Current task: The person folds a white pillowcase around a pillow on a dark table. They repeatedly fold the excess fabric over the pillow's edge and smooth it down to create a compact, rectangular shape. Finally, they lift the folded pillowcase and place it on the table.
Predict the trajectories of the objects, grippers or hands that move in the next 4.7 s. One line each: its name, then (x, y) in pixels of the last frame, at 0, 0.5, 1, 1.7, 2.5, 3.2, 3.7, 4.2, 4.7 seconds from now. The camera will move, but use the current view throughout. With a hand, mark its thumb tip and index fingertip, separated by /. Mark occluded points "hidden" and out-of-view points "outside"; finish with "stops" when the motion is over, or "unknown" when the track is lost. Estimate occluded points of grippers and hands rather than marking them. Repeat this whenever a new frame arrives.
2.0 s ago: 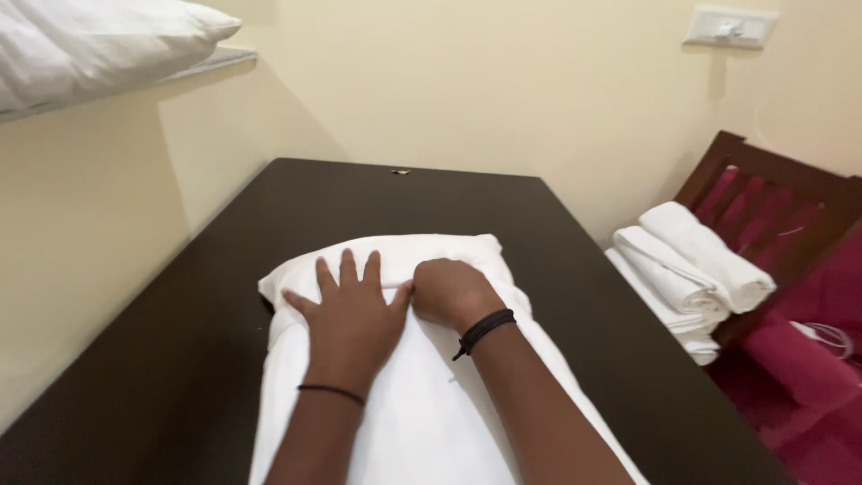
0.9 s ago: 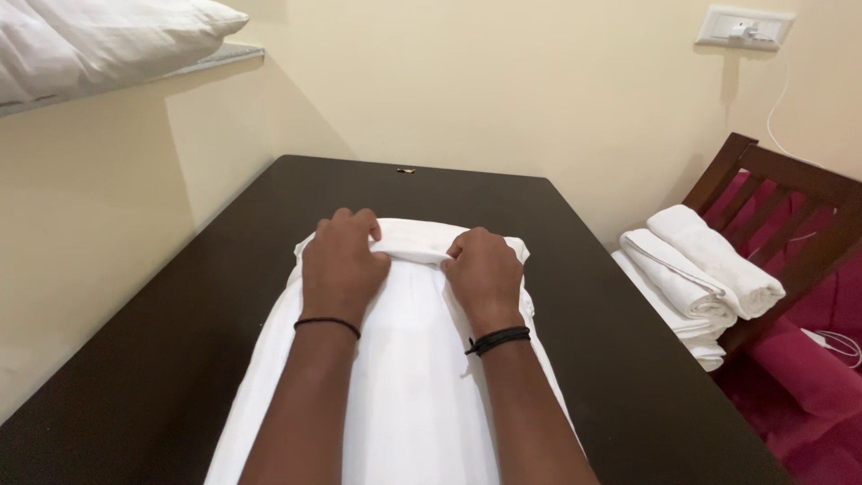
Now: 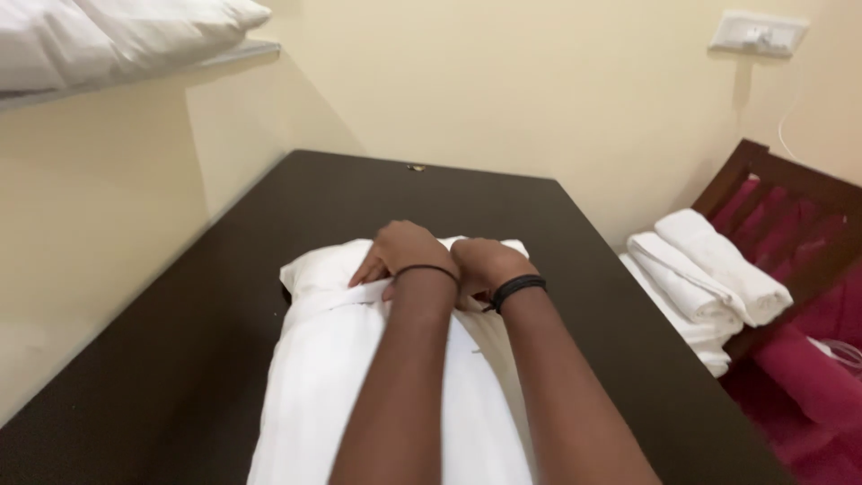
white striped pillow: (397, 397) (430, 393) (432, 387) (437, 394) (433, 386) (422, 382) (434, 390) (421, 400) (437, 400)
white pillowcase: (366, 261) (431, 253) (430, 250) (432, 248) (432, 242) (420, 232) (433, 246) (416, 251) (425, 249)
left hand: (400, 277)/(391, 276) (398, 250)/(400, 244) (407, 250)/(392, 253) (335, 280)/(328, 268) (345, 229)/(344, 255) (327, 233)/(349, 251) (381, 236)/(352, 224) (398, 248)/(353, 241) (361, 248)/(335, 270)
right hand: (462, 295)/(466, 277) (464, 281)/(468, 276) (467, 248)/(479, 267) (526, 297)/(539, 292) (522, 244)/(508, 266) (537, 285)/(522, 283) (511, 239)/(503, 218) (423, 254)/(501, 265) (494, 257)/(508, 286)

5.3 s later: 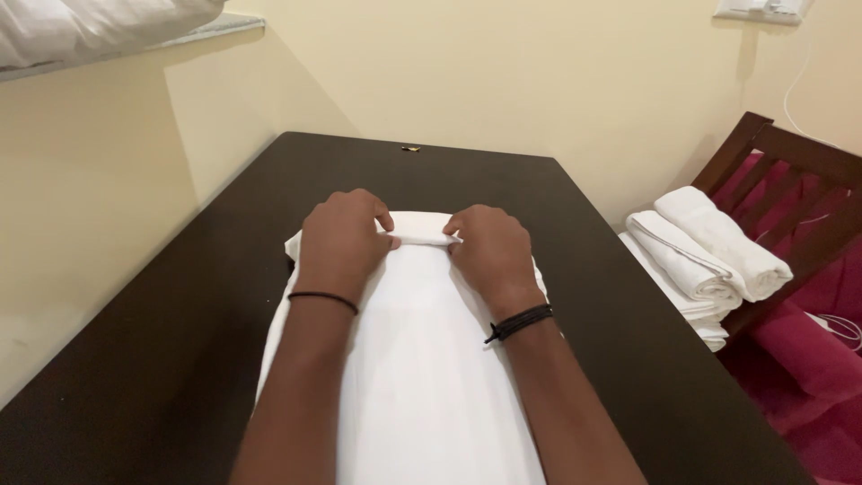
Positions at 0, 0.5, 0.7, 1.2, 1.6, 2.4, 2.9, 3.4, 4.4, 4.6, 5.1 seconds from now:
left hand: (397, 247)/(387, 231) (392, 215)/(389, 213) (400, 222)/(388, 226) (394, 219)/(363, 214) (318, 242)/(310, 234) (316, 229)/(320, 241) (344, 214)/(310, 257) (352, 218)/(328, 231) (378, 240)/(349, 229) (389, 236)/(391, 232) (385, 242)/(392, 231)
right hand: (453, 247)/(447, 233) (443, 219)/(446, 228) (445, 234)/(454, 247) (436, 201)/(480, 236) (524, 284)/(536, 285) (533, 233)/(518, 248) (510, 230)/(511, 278) (475, 207)/(503, 228) (471, 240)/(498, 220) (447, 261)/(452, 254) (441, 235)/(444, 231)

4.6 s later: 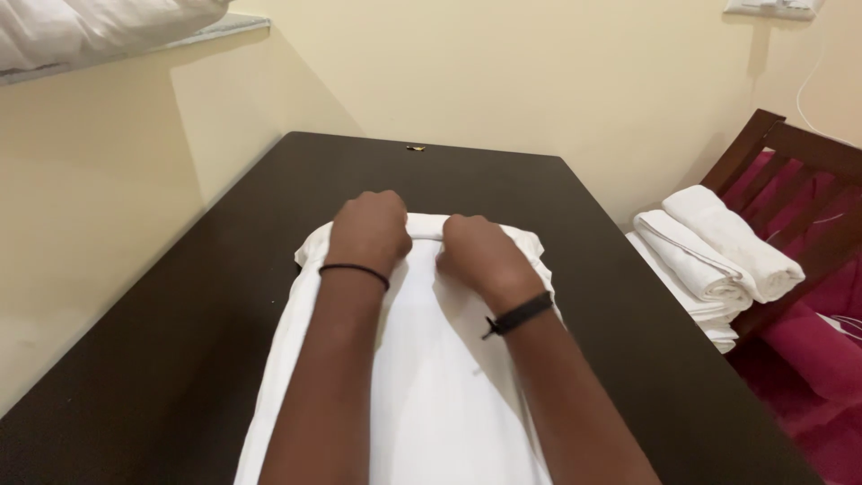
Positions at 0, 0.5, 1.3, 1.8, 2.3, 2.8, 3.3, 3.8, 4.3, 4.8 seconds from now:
white striped pillow: (424, 370) (420, 372) (429, 359) (427, 360) (430, 369) (428, 365) (423, 364) (423, 352) (425, 363) (420, 368)
white pillowcase: (424, 226) (413, 230) (426, 215) (420, 224) (424, 223) (422, 220) (422, 221) (420, 200) (460, 223) (415, 233)
left hand: (393, 232)/(395, 229) (389, 238)/(396, 227) (391, 211)/(383, 220) (370, 233)/(345, 238) (329, 242)/(321, 242) (323, 223)/(331, 238) (314, 263)/(321, 255) (304, 193)/(318, 202) (435, 239)/(435, 218) (393, 228)/(368, 231)
right hand: (450, 257)/(455, 251) (444, 232)/(447, 228) (462, 207)/(471, 229) (471, 227)/(501, 236) (512, 245)/(519, 253) (520, 217)/(512, 246) (526, 263)/(522, 270) (543, 244)/(533, 248) (407, 194)/(395, 198) (435, 231)/(471, 252)

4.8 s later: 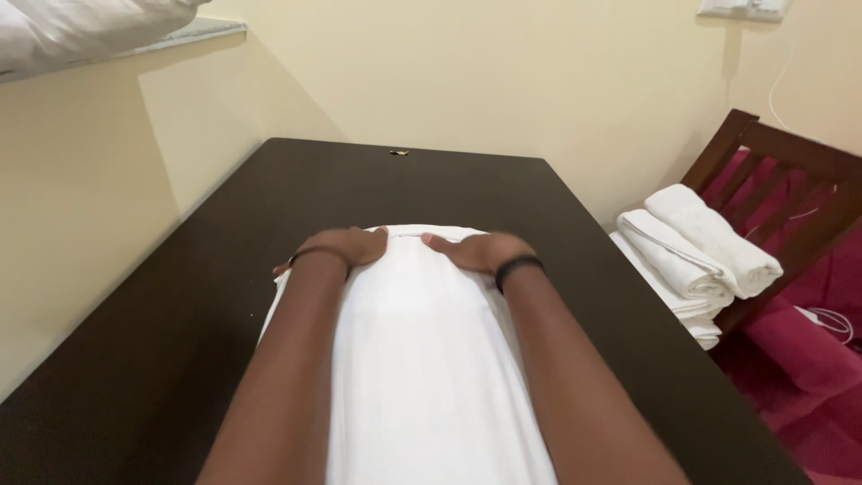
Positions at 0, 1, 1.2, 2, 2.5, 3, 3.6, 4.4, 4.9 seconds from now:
white striped pillow: (415, 366) (418, 360) (418, 354) (423, 357) (419, 353) (413, 355) (406, 349) (407, 357) (408, 363)
white pillowcase: (407, 230) (409, 217) (406, 213) (413, 220) (413, 216) (411, 213) (409, 202) (409, 220) (405, 217)
left hand: (384, 226)/(360, 228) (363, 208)/(363, 206) (366, 213)/(368, 217) (321, 224)/(313, 221) (345, 213)/(338, 235) (305, 251)/(292, 260) (290, 198)/(297, 218) (317, 212)/(307, 248) (310, 215)/(327, 247)
right hand: (427, 227)/(464, 248) (431, 215)/(431, 213) (440, 209)/(433, 212) (494, 232)/(495, 226) (481, 211)/(500, 231) (522, 243)/(533, 253) (520, 230)/(522, 237) (497, 203)/(502, 238) (495, 211)/(495, 237)

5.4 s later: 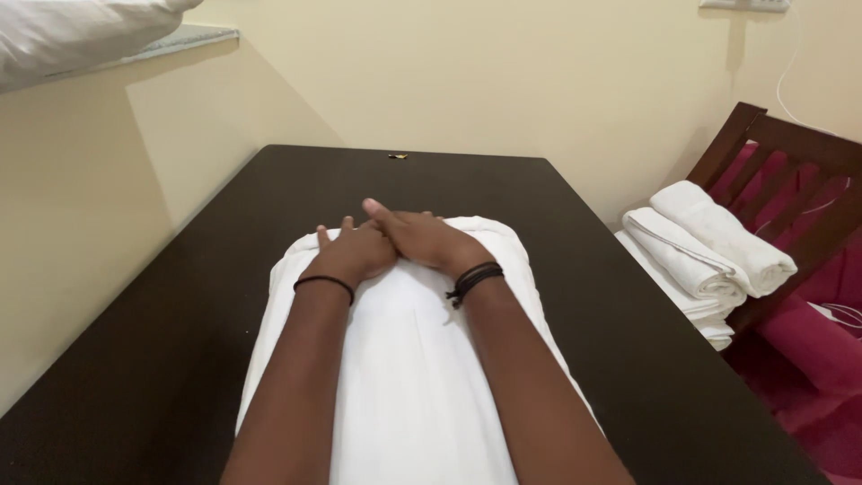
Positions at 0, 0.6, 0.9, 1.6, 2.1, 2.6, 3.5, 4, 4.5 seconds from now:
white striped pillow: (411, 366) (412, 362) (415, 361) (412, 371) (425, 374) (426, 367) (420, 367) (397, 363) (440, 332)
white pillowcase: (444, 224) (399, 224) (407, 226) (410, 243) (409, 241) (417, 241) (361, 242) (335, 242) (198, 279)
left hand: (400, 246)/(397, 219) (357, 237)/(321, 217) (343, 213)/(343, 214) (379, 237)/(366, 235) (355, 251)/(332, 244) (367, 238)/(352, 261) (304, 271)/(323, 269) (242, 266)/(257, 271) (114, 301)/(116, 293)
right hand: (372, 210)/(376, 228) (442, 230)/(474, 224) (450, 226)/(470, 214) (445, 249)/(450, 241) (464, 247)/(473, 243) (474, 242)/(486, 248) (535, 265)/(529, 263) (515, 350)/(550, 346) (404, 399)/(437, 302)

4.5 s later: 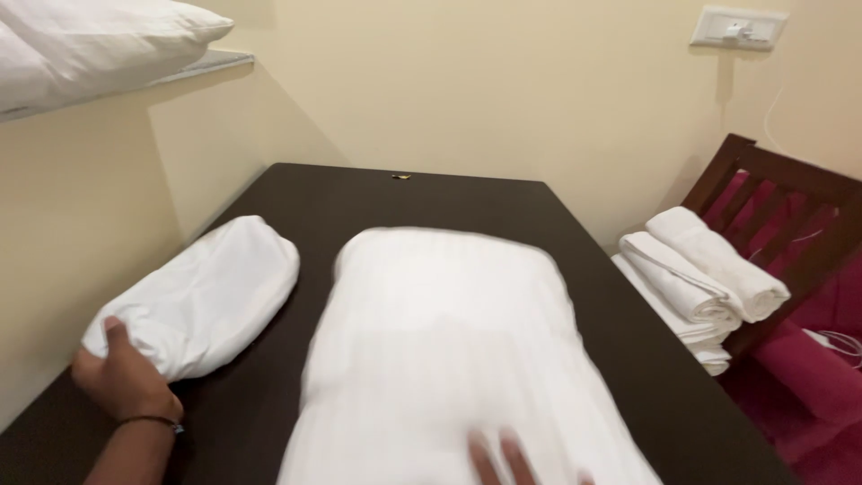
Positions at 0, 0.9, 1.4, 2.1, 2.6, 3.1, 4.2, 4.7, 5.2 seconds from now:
white striped pillow: (451, 370) (440, 194) (447, 203) stops
white pillowcase: (202, 299) (231, 295) (305, 333) (441, 334) (430, 343) (437, 340) (450, 382) (456, 384) (471, 369)
left hand: (117, 321)/(119, 313) (169, 311)/(170, 320) (268, 319)/(300, 308) (501, 417)/(487, 377) (478, 412)/(438, 390) (484, 435)/(484, 399) (433, 376)/(421, 371) (433, 361)/(401, 334) (472, 269)/(474, 268)
right hand: (410, 434)/(445, 332) (400, 277)/(425, 239) (395, 371)/(410, 340) (493, 398)/(472, 399) (498, 400)/(479, 394) (516, 366)/(491, 367) (517, 382)/(518, 406) (492, 398)/(491, 403) (476, 303)/(494, 312)

